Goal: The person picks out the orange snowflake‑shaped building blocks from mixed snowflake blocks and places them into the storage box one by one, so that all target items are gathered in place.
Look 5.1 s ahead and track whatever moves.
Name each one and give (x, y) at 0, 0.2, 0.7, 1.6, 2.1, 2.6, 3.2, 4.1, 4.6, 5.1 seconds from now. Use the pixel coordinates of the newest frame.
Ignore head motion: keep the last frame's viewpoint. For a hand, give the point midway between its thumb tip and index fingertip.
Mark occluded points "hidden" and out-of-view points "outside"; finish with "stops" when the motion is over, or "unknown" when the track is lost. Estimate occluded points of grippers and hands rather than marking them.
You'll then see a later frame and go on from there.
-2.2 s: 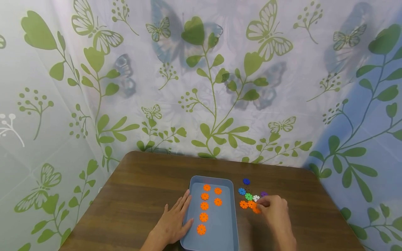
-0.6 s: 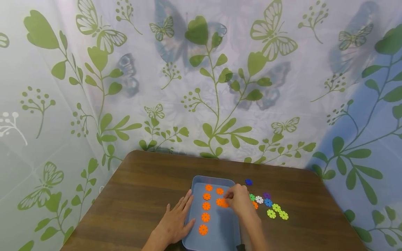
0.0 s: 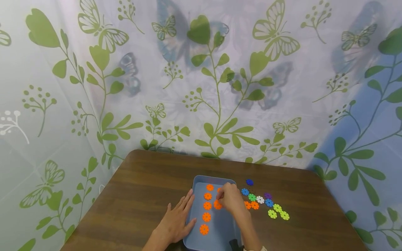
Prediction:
right hand: (222, 201) (221, 202) (222, 203) (222, 205) (225, 201) (226, 199) (228, 189) (253, 181) (262, 190) (260, 199)

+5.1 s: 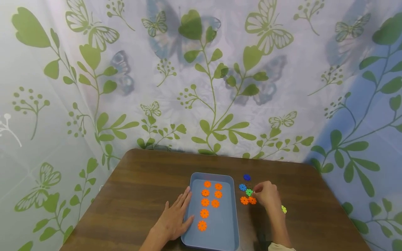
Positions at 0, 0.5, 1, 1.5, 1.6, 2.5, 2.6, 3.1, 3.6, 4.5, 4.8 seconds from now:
right hand: (257, 194) (255, 197) (256, 197) (256, 199) (256, 199) (257, 203) (257, 203) (257, 203) (257, 204) (261, 199) (262, 195)

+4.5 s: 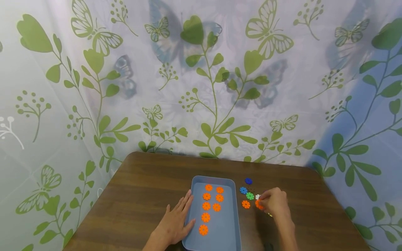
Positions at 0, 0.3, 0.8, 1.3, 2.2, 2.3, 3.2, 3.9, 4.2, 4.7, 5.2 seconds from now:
orange snowflake block: (260, 204) (260, 199) (257, 192) (244, 190) (224, 197) (223, 198) (216, 213) stops
right hand: (263, 203) (264, 199) (261, 194) (247, 190) (228, 196) (227, 197) (220, 210) (221, 212) (221, 213) (221, 204) (222, 192)

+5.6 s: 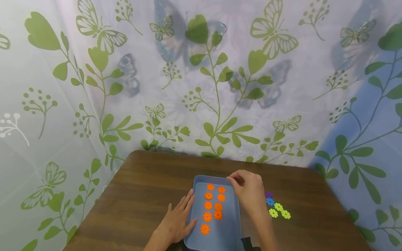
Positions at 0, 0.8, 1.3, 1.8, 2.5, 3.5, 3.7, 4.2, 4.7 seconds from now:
right hand: (231, 181) (262, 179) (266, 188) (259, 199) (254, 202) stops

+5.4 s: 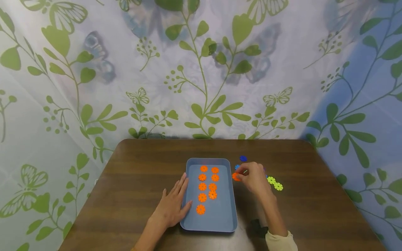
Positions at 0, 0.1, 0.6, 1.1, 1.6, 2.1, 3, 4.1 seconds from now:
orange snowflake block: (236, 176) (234, 177) (224, 182) (217, 187) (210, 192) (209, 197) (214, 205) (214, 206)
right hand: (239, 176) (237, 176) (227, 181) (220, 186) (214, 190) (213, 195) (217, 202) (219, 201)

